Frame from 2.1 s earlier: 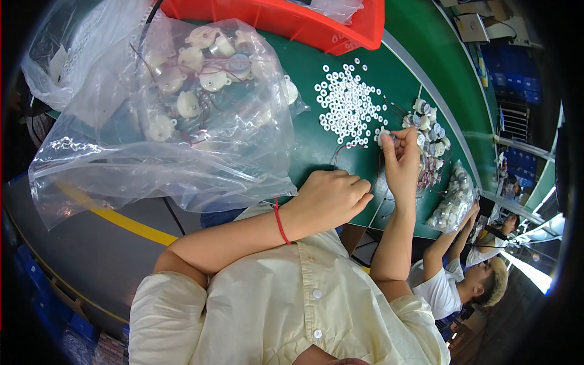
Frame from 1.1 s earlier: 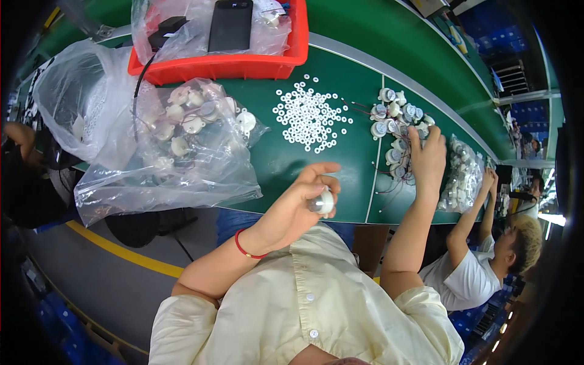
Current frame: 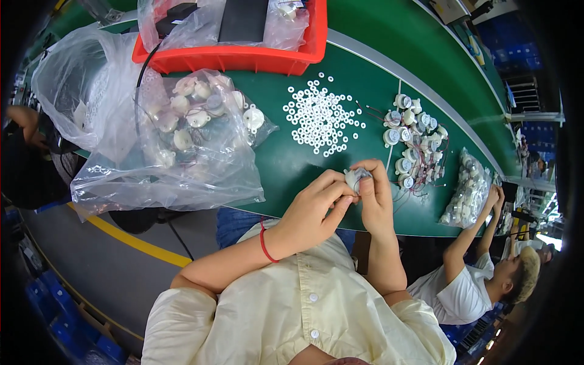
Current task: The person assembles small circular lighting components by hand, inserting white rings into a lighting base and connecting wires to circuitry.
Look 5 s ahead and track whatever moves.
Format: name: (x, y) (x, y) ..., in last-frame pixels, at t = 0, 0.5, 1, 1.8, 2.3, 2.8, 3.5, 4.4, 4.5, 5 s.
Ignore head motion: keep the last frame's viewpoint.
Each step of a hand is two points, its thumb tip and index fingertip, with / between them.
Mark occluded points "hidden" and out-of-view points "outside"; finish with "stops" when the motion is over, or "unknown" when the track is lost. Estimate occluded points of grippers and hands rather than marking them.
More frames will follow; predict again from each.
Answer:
white round component with wires: (357, 179) (367, 162) (358, 147) (356, 177) (356, 177) (355, 188) (359, 211) (377, 165) (372, 164) (372, 147)
left hand: (350, 201)/(352, 198) (347, 194)/(345, 192) (353, 192)/(349, 192) (342, 196)/(339, 196) (342, 196)/(338, 195) (340, 181)/(342, 171) (348, 204)/(351, 194) (361, 206)/(353, 207) (360, 204)/(351, 205) (359, 197)/(353, 196)
right hand: (368, 171)/(357, 164) (367, 163)/(367, 157) (359, 148)/(364, 138) (369, 144)/(370, 144) (361, 141)/(365, 144) (353, 187)/(357, 177) (356, 219)/(360, 194) (398, 153)/(381, 163) (389, 151)/(379, 160) (367, 151)/(375, 145)

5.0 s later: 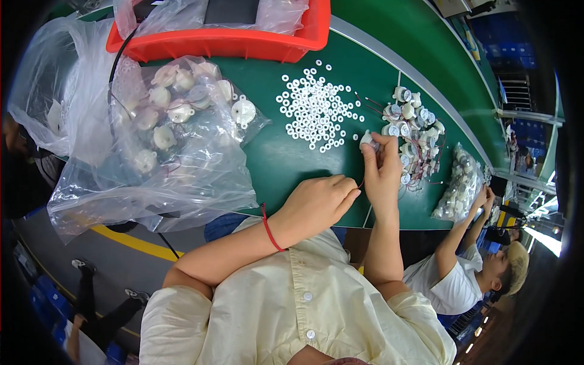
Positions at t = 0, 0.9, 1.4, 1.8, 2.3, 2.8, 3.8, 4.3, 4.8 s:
clear plastic bag of components: (164, 144) (164, 144) (164, 144) (164, 144) (164, 144) (164, 144) (179, 120) (177, 133) (164, 148)
left hand: (356, 194)/(349, 193) (361, 189)/(353, 189) (360, 187)/(352, 187) (361, 188)/(352, 189) (362, 188)/(353, 186) (315, 238)/(316, 228) (177, 152)/(169, 128) (174, 166)/(170, 150) (133, 265)/(184, 276)
right hand: (364, 145)/(372, 139) (379, 128)/(378, 137) (372, 119)/(378, 133) (367, 119)/(377, 131) (363, 118)/(373, 126) (427, 121)/(435, 125) (182, 132)/(177, 105) (209, 151)/(190, 121) (295, 217)/(299, 151)

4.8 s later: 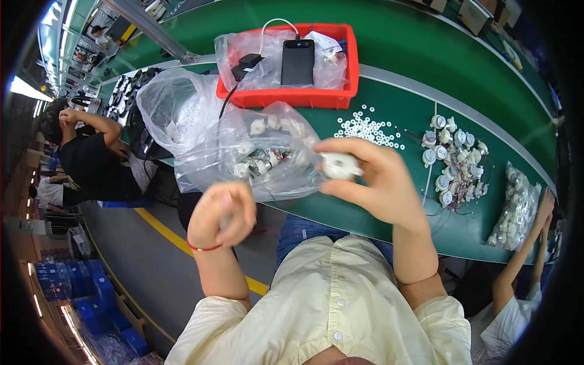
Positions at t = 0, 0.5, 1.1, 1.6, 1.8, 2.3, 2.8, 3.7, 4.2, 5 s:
white round component with wires: (340, 166) (384, 200) (405, 184) (406, 165) (409, 166) (404, 157) (397, 160) (401, 161) (403, 162) (440, 156)
white round component with wires: (225, 219) hidden hidden hidden hidden hidden hidden hidden hidden (385, 212)
left hand: (220, 196)/(246, 222) (382, 213)/(380, 198) (392, 216)/(393, 214) (395, 204)/(393, 205) (394, 204)/(393, 205) (393, 202)/(393, 201) (394, 203)/(393, 203) (396, 205)/(392, 206) (394, 204)/(393, 197) (387, 217)/(397, 211)
right hand: (323, 194)/(325, 153) (375, 215)/(382, 183) (416, 179)/(410, 181) (406, 165)/(414, 165) (407, 169)/(415, 166) (406, 143)/(411, 155) (403, 148)/(410, 158) (404, 153)/(410, 160) (411, 147)/(416, 155) (432, 153)/(438, 152)

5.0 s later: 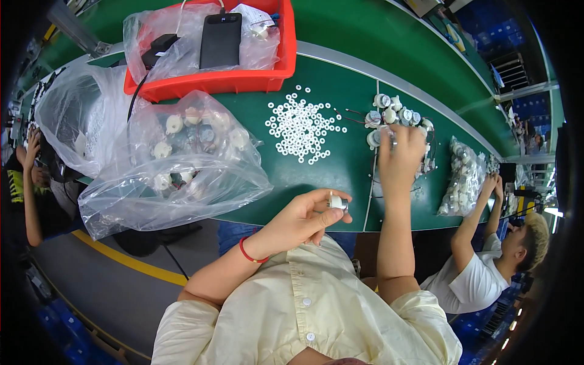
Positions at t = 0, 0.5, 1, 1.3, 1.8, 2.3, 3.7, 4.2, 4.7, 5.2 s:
white round component with wires: (337, 203) (338, 201) (337, 192) (359, 172) (355, 144) (354, 148) (352, 147) (349, 147) (360, 144) hidden
left hand: (341, 210)/(349, 200) (343, 208)/(349, 196) (338, 204)/(320, 156) (351, 199)/(340, 163) (354, 185)/(347, 184) (354, 189)/(349, 187) (356, 193)/(347, 192) (354, 193)/(345, 193) (354, 195)/(347, 193) (320, 221)/(324, 207)
right hand: (378, 134)/(385, 132) (341, 142)/(346, 139) (341, 197)/(334, 179) (358, 173)/(354, 164) (357, 130)/(363, 141) (357, 132)/(363, 145) (359, 129)/(368, 147) (356, 130)/(365, 143) (348, 132)/(357, 141) (399, 113)/(412, 119)

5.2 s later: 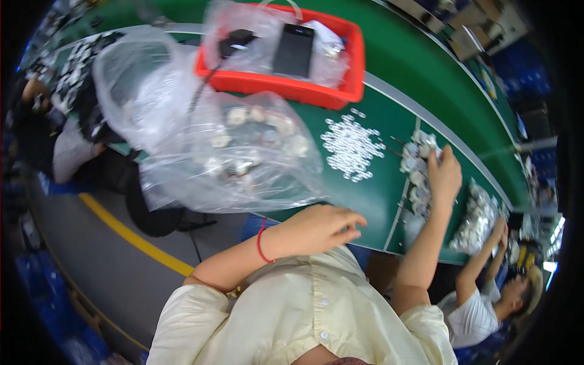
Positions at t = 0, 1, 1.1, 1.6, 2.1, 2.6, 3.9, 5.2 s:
white round component with wires: hidden (260, 163) (269, 166) (332, 193) (372, 210) (384, 176) (385, 181) (387, 176)
white round component with wires: hidden hidden (229, 176) (298, 199) (350, 221) hidden hidden hidden
clear plastic bag of components: (239, 157) (244, 146) (239, 147) (226, 171) stops
left hand: (356, 231)/(360, 220) (242, 170)/(230, 156) (247, 175)/(235, 158) (308, 205)/(302, 175) (366, 215)/(367, 213) (358, 197)/(360, 189) (368, 205)/(374, 192) (361, 207)/(373, 186)
right hand: (432, 150)/(442, 158) (256, 175)/(256, 149) (257, 183)/(256, 154) (304, 214)/(315, 176) (374, 207)/(374, 200) (386, 166)/(387, 172) (387, 171)/(392, 175) (387, 167)/(392, 172)

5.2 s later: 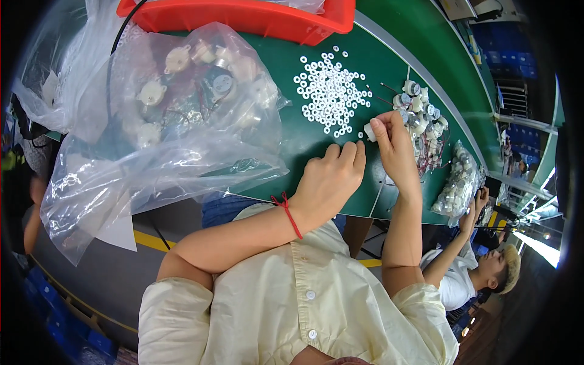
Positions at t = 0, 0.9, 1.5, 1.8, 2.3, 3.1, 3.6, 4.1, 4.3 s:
left hand: (342, 168)/(357, 143) (345, 171)/(354, 149) (351, 172)/(360, 144) (351, 171)/(359, 142) (347, 179)/(351, 164) (353, 200)/(360, 168) (346, 200)/(352, 167) (352, 191)/(346, 148) (355, 191)/(345, 146)
right hand: (374, 120)/(378, 126) (374, 128)/(377, 121) (375, 124)/(380, 122) (374, 125)/(380, 123) (361, 133)/(373, 122) (380, 141)/(384, 133) (357, 134)/(359, 135) (347, 186)/(350, 163) (354, 184)/(360, 164)

